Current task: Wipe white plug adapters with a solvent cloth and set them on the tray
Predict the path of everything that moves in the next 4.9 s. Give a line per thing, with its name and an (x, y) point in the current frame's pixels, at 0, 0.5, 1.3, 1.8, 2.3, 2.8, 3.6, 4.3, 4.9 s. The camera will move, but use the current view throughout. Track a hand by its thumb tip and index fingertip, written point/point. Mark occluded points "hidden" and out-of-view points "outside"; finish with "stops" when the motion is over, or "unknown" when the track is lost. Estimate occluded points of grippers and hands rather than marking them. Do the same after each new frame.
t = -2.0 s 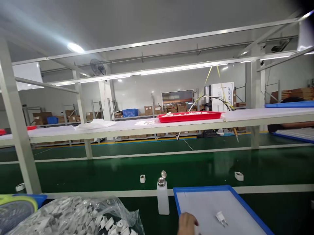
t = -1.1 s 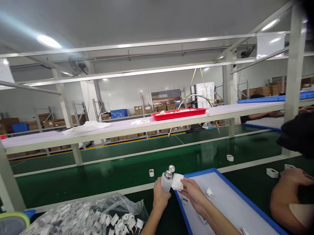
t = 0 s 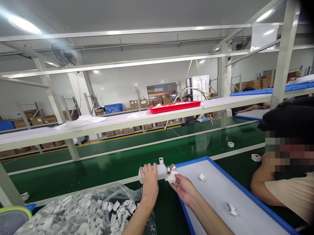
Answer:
white solvent bottle with metal cap: (158, 172) (158, 172) (158, 172) (158, 171) (163, 171) (164, 175) stops
white wiping cloth: (172, 177) (171, 177) (170, 179) (172, 176) (171, 168) (178, 175) (186, 234) (179, 214) (191, 214)
left hand: (148, 178)/(155, 165) (148, 178)/(154, 165) (149, 178)/(154, 165) (150, 181)/(155, 167) (167, 179)/(164, 171) (165, 191)/(158, 174) (142, 210)/(144, 212) (166, 233)/(172, 220) unknown
right hand: (174, 169)/(172, 169) (173, 170)/(171, 170) (173, 170)/(171, 170) (174, 169)/(172, 168) (172, 163)/(171, 163) (180, 176)/(179, 173) (188, 230)/(187, 223) (182, 209)/(178, 207) (191, 218)/(195, 212)

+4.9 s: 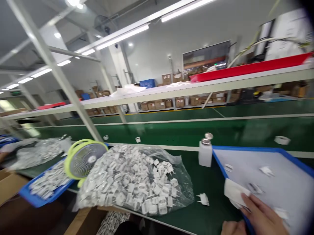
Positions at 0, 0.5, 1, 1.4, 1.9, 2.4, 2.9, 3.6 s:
white wiping cloth: (236, 194) (204, 191) (214, 189) (223, 192) (215, 197) (203, 212) (205, 215) (200, 204)
white plug adapter: (204, 199) (204, 199) (204, 199) (202, 195) (201, 201) (197, 203) stops
right hand: (237, 197)/(240, 194) (207, 192)/(210, 192) (220, 193)/(217, 188) (229, 194)/(225, 188) (218, 199)/(213, 192) (208, 223)/(195, 206) (210, 224)/(199, 208) (204, 213)/(193, 203)

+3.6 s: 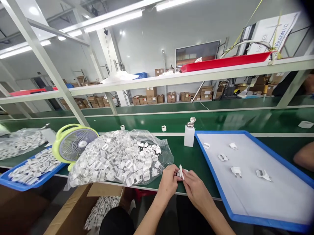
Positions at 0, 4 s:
white wiping cloth: (182, 172) (205, 166)
white plug adapter: (178, 173) (235, 151)
left hand: (176, 179)/(180, 176) (183, 169)/(186, 169)
right hand: (184, 178)/(176, 173) (206, 165)/(205, 177)

